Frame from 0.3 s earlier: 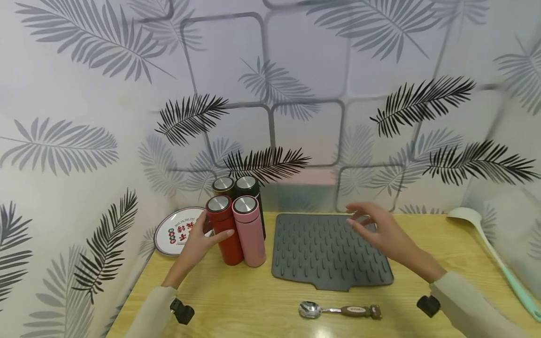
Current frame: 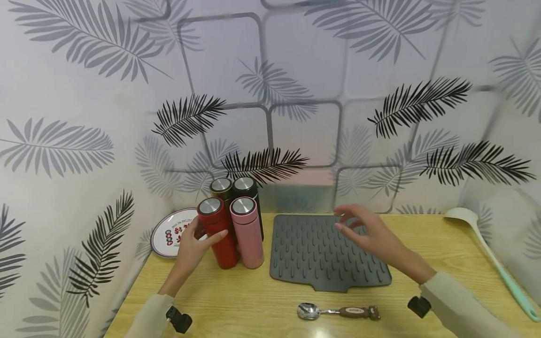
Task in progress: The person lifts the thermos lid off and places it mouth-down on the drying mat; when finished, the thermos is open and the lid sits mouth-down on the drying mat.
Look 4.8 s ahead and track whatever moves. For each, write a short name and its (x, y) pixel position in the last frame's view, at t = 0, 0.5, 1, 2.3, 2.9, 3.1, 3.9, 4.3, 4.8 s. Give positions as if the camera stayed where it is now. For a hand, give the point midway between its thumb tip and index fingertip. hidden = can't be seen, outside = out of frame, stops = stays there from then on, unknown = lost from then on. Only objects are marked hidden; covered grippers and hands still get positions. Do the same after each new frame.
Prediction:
red thermos body: (221, 239) (201, 238) (233, 256) (263, 258) stops
red thermos lid: (211, 208) (195, 193) (253, 212) (309, 244) (312, 247) (313, 244) (311, 247) stops
left hand: (225, 217) (211, 208) (251, 226) (293, 245) (296, 246) stops
right hand: (332, 216) (322, 217) (313, 220) (303, 234) (307, 245) (309, 234) (303, 241) (307, 227) (308, 235)

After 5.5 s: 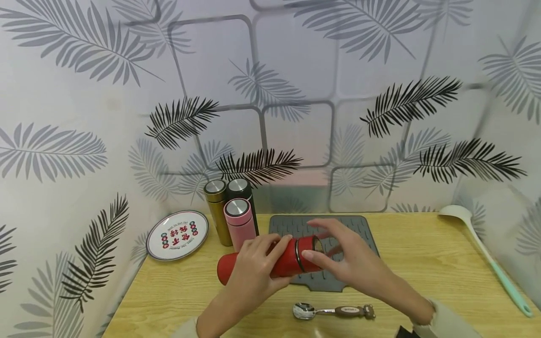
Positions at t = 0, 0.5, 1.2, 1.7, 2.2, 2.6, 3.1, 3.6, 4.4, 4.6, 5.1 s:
red thermos body: (258, 263) (259, 262) (261, 263) (263, 262) (261, 255) (257, 254) (248, 253) (240, 251) (210, 240) (202, 237) (202, 239)
red thermos lid: (310, 253) (307, 252) (309, 251) (311, 244) (328, 223) (345, 216) (347, 215) (347, 219) stops
left hand: (292, 250) (291, 250) (293, 250) (290, 248) (280, 240) (271, 235) (260, 230) (248, 226) (215, 215) (209, 212) (207, 212)
right hand: (304, 232) (303, 241) (302, 237) (306, 237) (321, 220) (335, 211) (337, 210) (338, 215) stops

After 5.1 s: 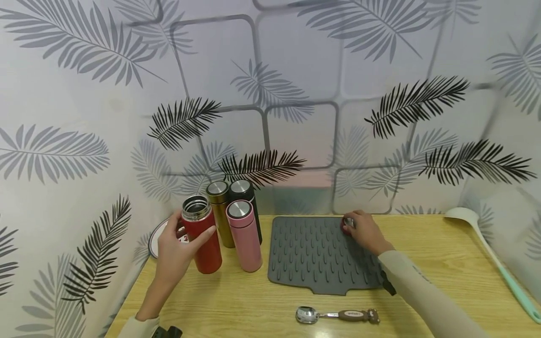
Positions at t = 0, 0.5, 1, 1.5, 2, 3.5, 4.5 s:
left hand: (209, 214) (213, 217) (213, 220) (210, 219) (203, 218) (245, 221) (252, 228)

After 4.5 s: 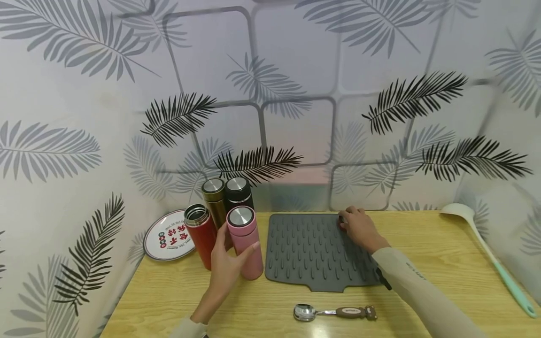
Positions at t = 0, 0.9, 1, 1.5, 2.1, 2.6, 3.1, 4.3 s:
pink thermos body: (247, 252) (255, 260) (256, 262) (262, 265) (269, 274) (267, 278) (266, 278) (259, 280)
pink thermos lid: (241, 220) (268, 229) (270, 231) (283, 241) (299, 254) (298, 262) (296, 259) (297, 265)
left hand: (249, 226) (265, 236) (268, 238) (275, 246) (286, 256) (285, 260) stops
right hand: (336, 216) (320, 212) (314, 213) (302, 222) (293, 242) (293, 257) (292, 246) (293, 258)

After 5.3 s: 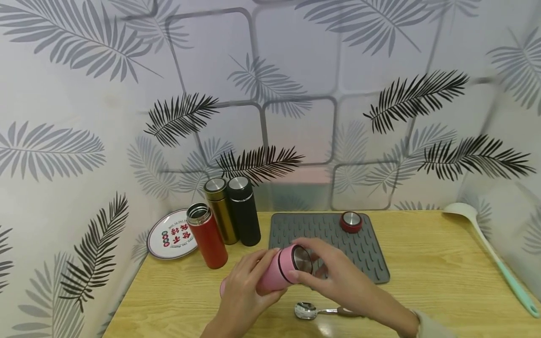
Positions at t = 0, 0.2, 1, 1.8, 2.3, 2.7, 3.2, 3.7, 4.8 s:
pink thermos lid: (297, 261) (297, 265) (296, 261) (295, 264) (297, 261) (296, 264) (296, 259) (296, 255) (317, 235)
left hand: (284, 262) (283, 262) (282, 261) (282, 262) (283, 262) (282, 262) (282, 260) (281, 257) (273, 252)
right hand: (290, 252) (290, 256) (288, 247) (285, 261) (288, 248) (287, 256) (289, 246) (289, 248) (310, 230)

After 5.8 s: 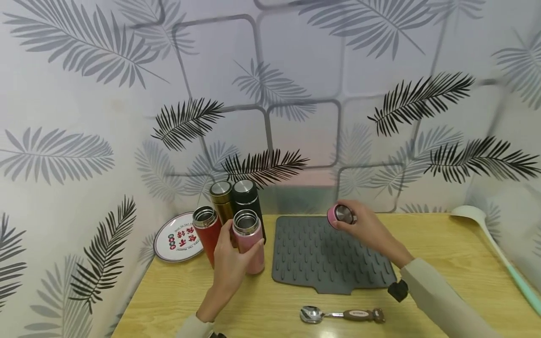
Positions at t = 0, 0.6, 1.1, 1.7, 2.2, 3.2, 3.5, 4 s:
pink thermos lid: (341, 216) (329, 216) (328, 219) (324, 223) stops
left hand: (252, 225) (253, 224) (251, 223) (251, 223) (251, 222) (250, 179) (255, 182) (253, 192)
right hand: (331, 209) (323, 211) (321, 213) (317, 217) stops

